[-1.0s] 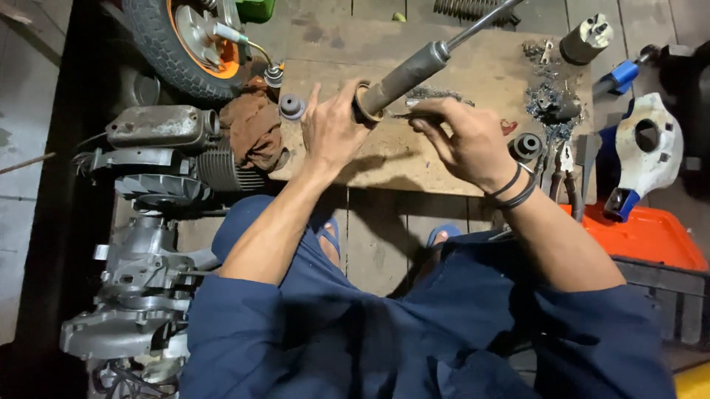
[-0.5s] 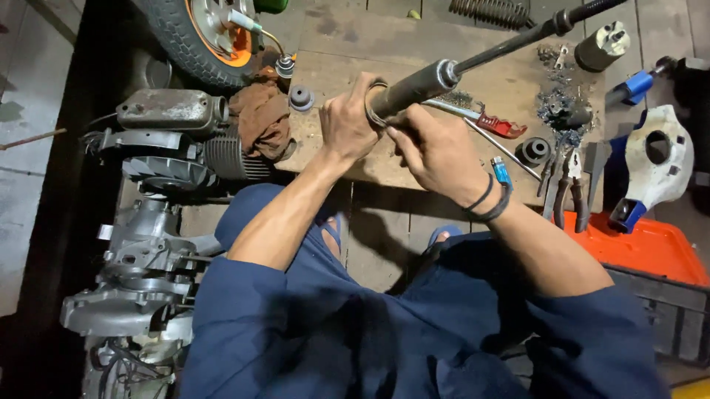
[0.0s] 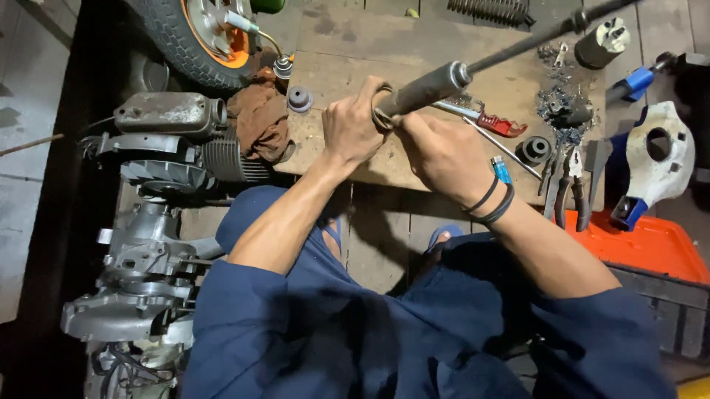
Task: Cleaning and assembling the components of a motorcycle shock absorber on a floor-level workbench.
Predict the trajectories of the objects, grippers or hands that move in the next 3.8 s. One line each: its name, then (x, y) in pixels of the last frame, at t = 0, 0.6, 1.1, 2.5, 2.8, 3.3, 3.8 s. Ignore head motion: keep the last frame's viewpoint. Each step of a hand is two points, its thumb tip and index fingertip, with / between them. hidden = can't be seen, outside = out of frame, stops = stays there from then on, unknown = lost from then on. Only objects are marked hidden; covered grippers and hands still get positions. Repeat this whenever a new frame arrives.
thin metal scraping tool: (393, 122) (396, 125) (415, 129) (407, 130) (406, 128) (404, 124) (410, 127)
left hand: (397, 111)/(384, 92) (392, 119)/(382, 95) (391, 123)/(380, 100) (406, 133)/(392, 116) (409, 136)/(394, 118) (398, 138)/(389, 114) (400, 137)/(389, 121)
right hand: (406, 131)/(407, 133) (407, 132)/(413, 138) (416, 132)/(418, 131) (426, 128)/(431, 135) (425, 130)/(434, 138) (414, 135)/(424, 146) (423, 133)/(427, 143)

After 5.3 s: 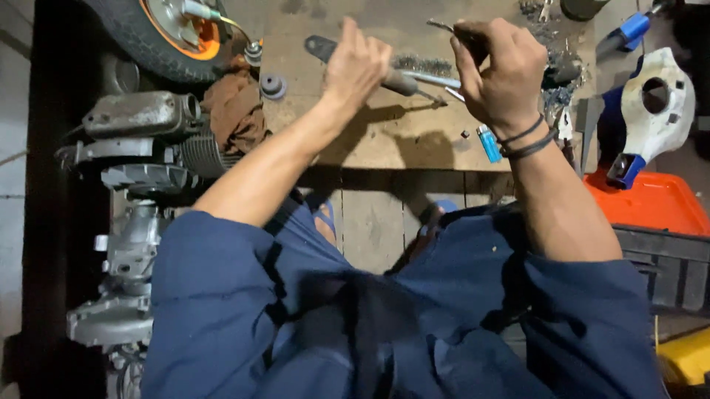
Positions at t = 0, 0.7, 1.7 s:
gray metal shock absorber damper with rod: (394, 81) (336, 59) (377, 77)
left hand: (361, 49)/(364, 45) (343, 94)/(321, 73) (349, 92)/(334, 84)
right hand: (458, 37)/(463, 28) (428, 41)/(437, 34) (381, 93)/(378, 99)

